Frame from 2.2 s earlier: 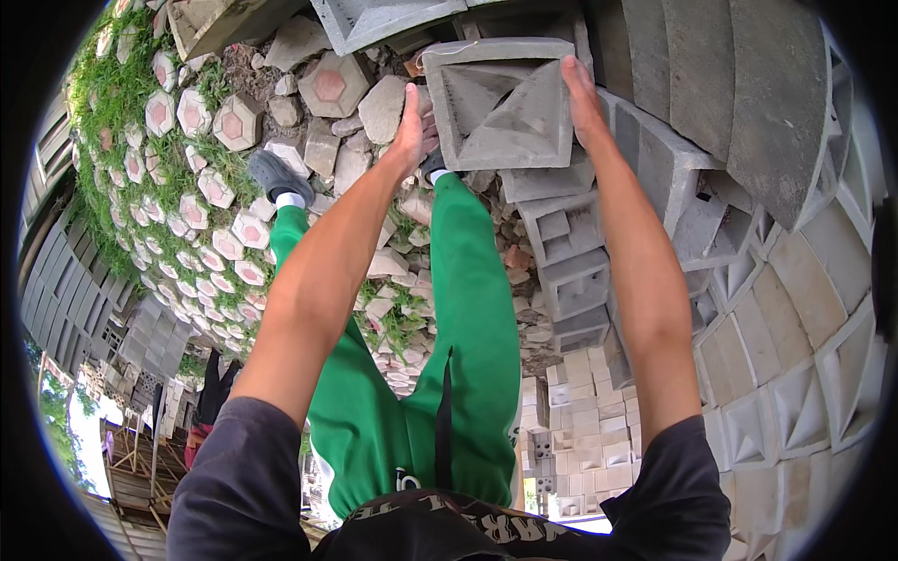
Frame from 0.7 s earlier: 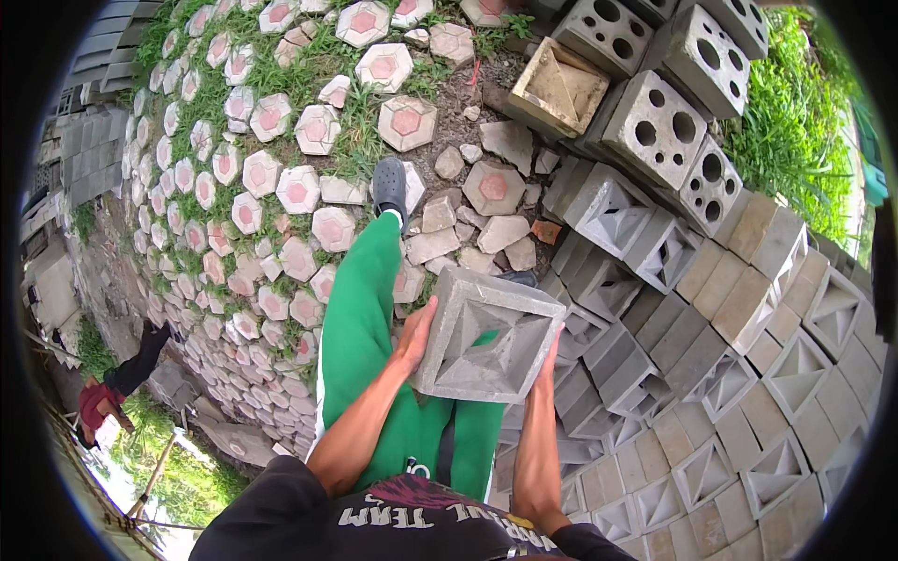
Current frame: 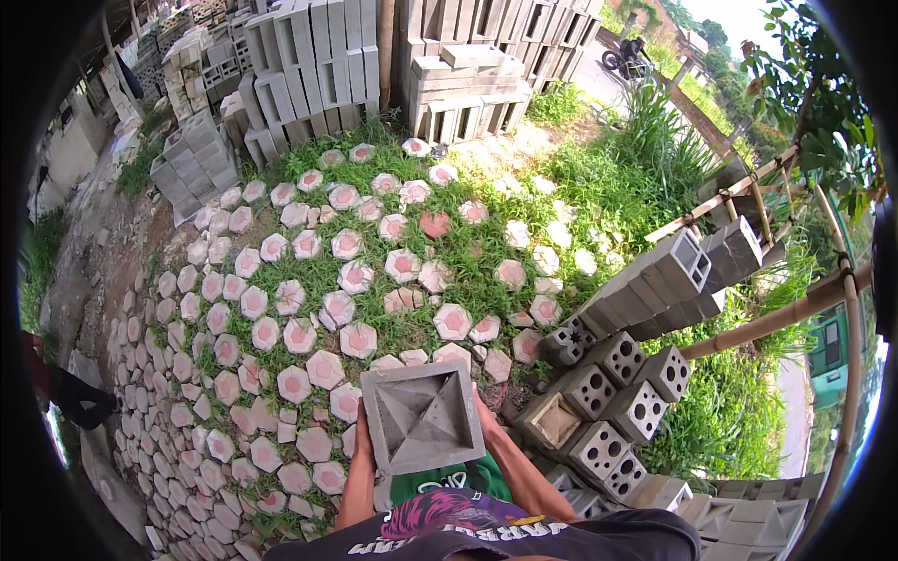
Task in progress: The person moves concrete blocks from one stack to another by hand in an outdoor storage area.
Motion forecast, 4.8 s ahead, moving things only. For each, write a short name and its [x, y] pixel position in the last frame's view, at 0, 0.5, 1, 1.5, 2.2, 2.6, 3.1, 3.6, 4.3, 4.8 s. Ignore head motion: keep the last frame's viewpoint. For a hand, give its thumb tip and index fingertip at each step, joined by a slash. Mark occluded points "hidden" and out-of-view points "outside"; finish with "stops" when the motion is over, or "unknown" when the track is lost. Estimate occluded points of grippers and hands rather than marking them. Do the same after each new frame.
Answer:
gray concrete block with diagonal triangular pattern: [422, 417] [400, 337] [335, 250] [252, 217] [203, 179] [185, 173] [149, 171] [130, 179] [125, 163] [129, 165]
right hand: [474, 382]/[451, 386] [438, 285]/[420, 301] [366, 213]/[355, 227] [267, 183]/[264, 202] unknown

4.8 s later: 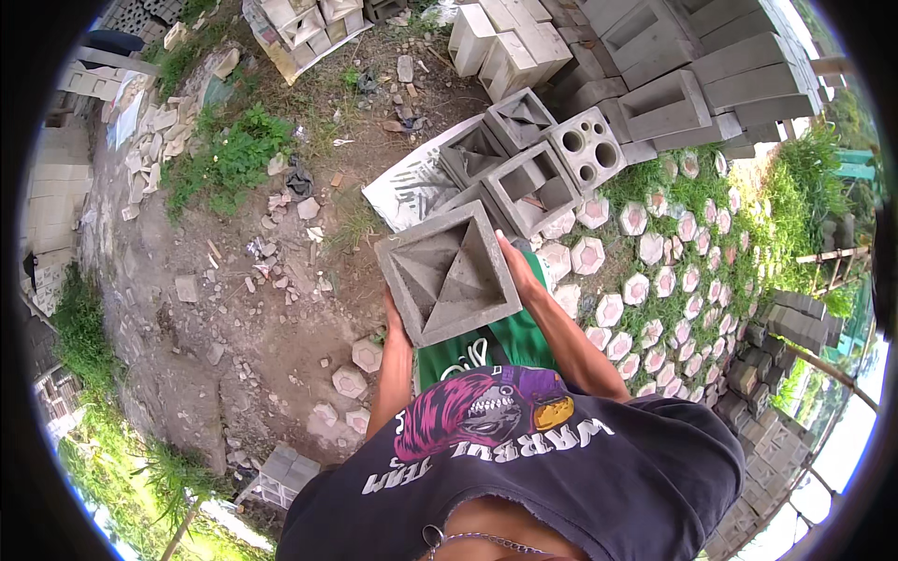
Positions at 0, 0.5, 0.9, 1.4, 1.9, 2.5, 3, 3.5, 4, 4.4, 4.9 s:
gray concrete block with diagonal triangular pattern: [448, 273] [440, 254] [445, 227] [453, 214] [457, 213] [465, 220] [470, 220] [468, 231] [483, 222] stops
left hand: [387, 280]/[413, 268] [405, 292]/[426, 289] [412, 277]/[430, 270] [418, 272]/[435, 263] [417, 268]/[436, 258] [411, 256]/[431, 250] [418, 256]/[437, 250] [426, 245]/[439, 244] [369, 268]/[374, 278] [387, 269]/[400, 277] [654, 294]/[638, 296]
right hand: [502, 233]/[486, 240] [484, 277]/[491, 255] [498, 256]/[495, 229] [500, 237]/[496, 208] [501, 245]/[514, 229] [493, 269]/[502, 268] [501, 264]/[504, 261] [502, 253]/[498, 253] [465, 272]/[468, 281] [541, 274]/[535, 282] [651, 333]/[632, 333]

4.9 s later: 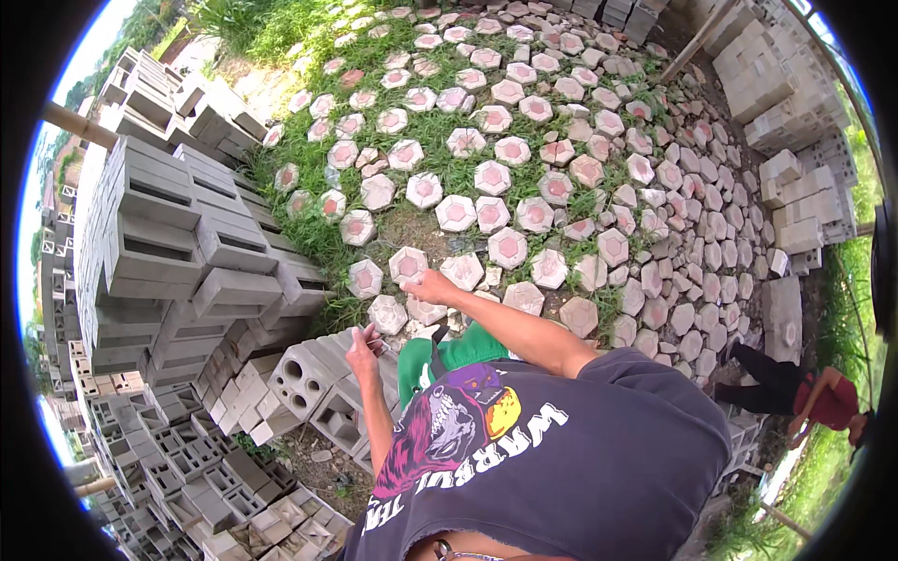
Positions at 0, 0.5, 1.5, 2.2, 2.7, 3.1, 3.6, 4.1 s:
left hand: [355, 329]/[372, 326] [385, 240]/[373, 243] [452, 106]/[437, 112] [529, 50]/[520, 67] [531, 4]/[541, 16] outside outside outside
right hand: [402, 286]/[416, 298] [430, 241]/[441, 245] [477, 117]/[484, 126] [548, 78]/[539, 89] [545, 26]/[548, 30] outside/[553, 2] outside outside

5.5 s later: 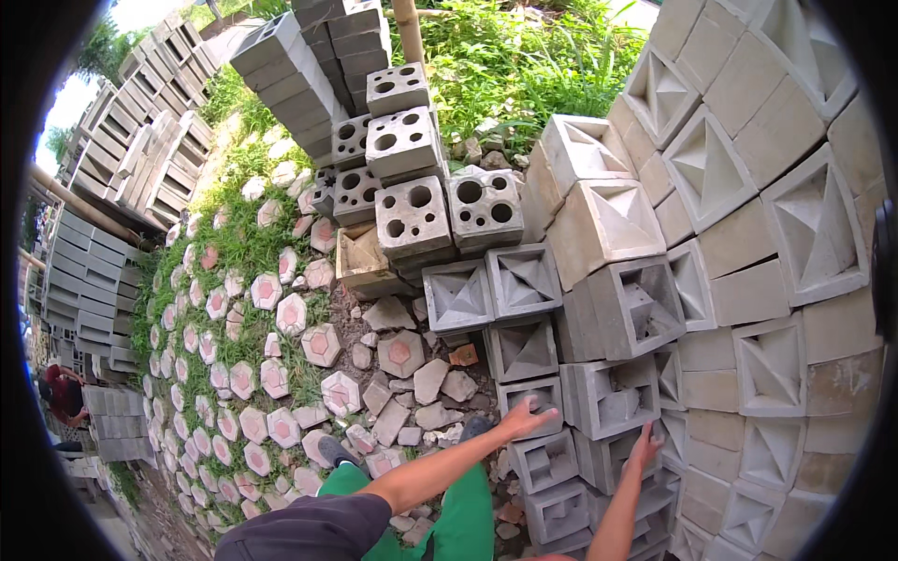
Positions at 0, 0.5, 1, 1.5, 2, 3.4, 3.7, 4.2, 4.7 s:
gray concrete block with curved quadrant pattern: [617, 396] [620, 401] [598, 414] [441, 477] [298, 464] [105, 407] [105, 396] [102, 418] [103, 459]
left hand: [555, 414]/[533, 401] [604, 379]/[568, 368] [581, 388]/[569, 378] [383, 456]/[415, 453] [278, 452]/[298, 441] [108, 452]/[111, 433] [108, 437]/[113, 420] [112, 456]/[118, 442] [115, 492]/[119, 480]
right hand: [646, 426]/[659, 436] [639, 413]/[649, 414] [609, 442]/[625, 438] [480, 494]/[500, 474] [323, 479]/[338, 457] [106, 363]/[115, 378] [100, 353]/[111, 371] [91, 380]/[104, 398] [100, 438]/[109, 439]

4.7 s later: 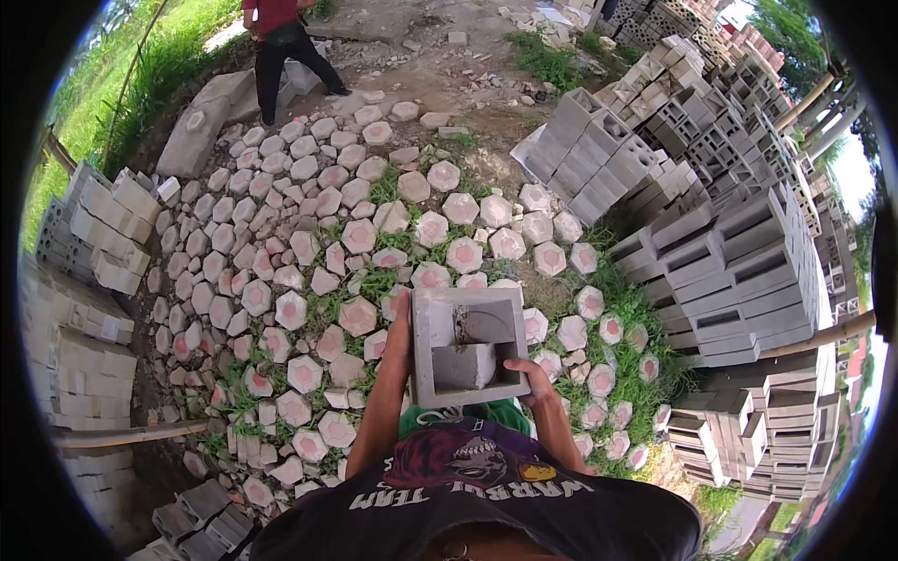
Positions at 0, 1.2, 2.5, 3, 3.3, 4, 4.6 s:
gray concrete block with curved quadrant pattern: [470, 345] [499, 76] [553, 31] [577, 40] [608, 49] [653, 97] [647, 116]
left hand: [404, 293]/[431, 302] [476, 65]/[475, 86] [545, 25]/[543, 37] [575, 35]/[571, 45] [604, 47]/[602, 53] [658, 101]/[655, 106] [652, 121]/[653, 137]
right hand: [510, 361]/[500, 356] [518, 102]/[523, 108] [560, 47]/[563, 54] [573, 47]/[580, 61] [600, 55]/[606, 71] [637, 91]/[634, 106] [632, 112]/[627, 117]

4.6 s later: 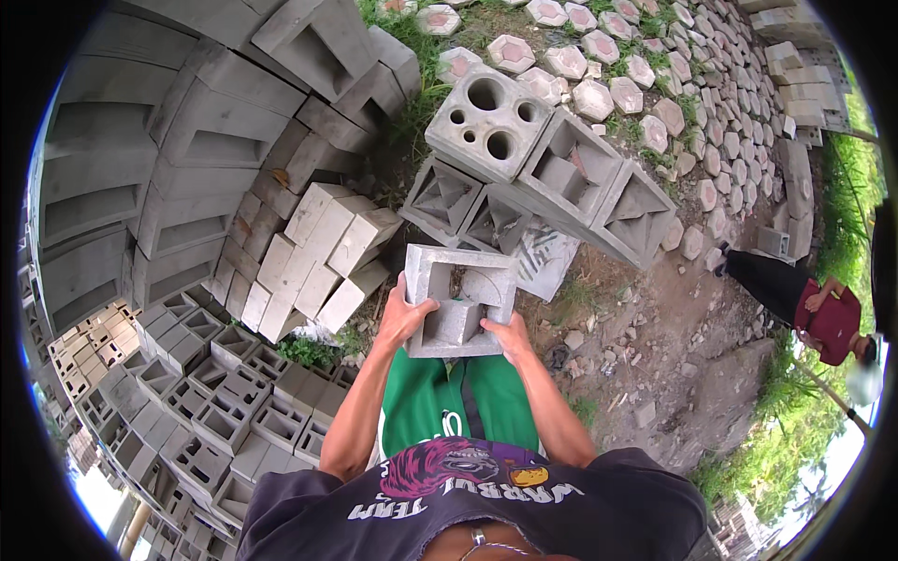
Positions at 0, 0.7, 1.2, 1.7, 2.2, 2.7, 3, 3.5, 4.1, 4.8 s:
gray concrete block with curved quadrant pattern: [460, 302] [447, 203] [443, 203] [454, 205] [454, 205] [454, 205] [454, 205] hidden hidden hidden
left hand: [434, 300]/[407, 272] [429, 194]/[418, 177] [425, 188]/[422, 180] [458, 265]/[453, 263] [613, 309]/[599, 324] [695, 304]/[680, 309] [738, 251]/[725, 250] [781, 168]/[775, 172] [767, 24]/[762, 26] outside
right hand: [481, 322]/[485, 306] [457, 234]/[467, 226] [452, 222]/[468, 222] [483, 280]/[488, 273] [620, 358]/[615, 354] [699, 322]/[695, 333] [731, 276]/[724, 287] [770, 164]/[763, 185] [754, 19]/[753, 34] outside

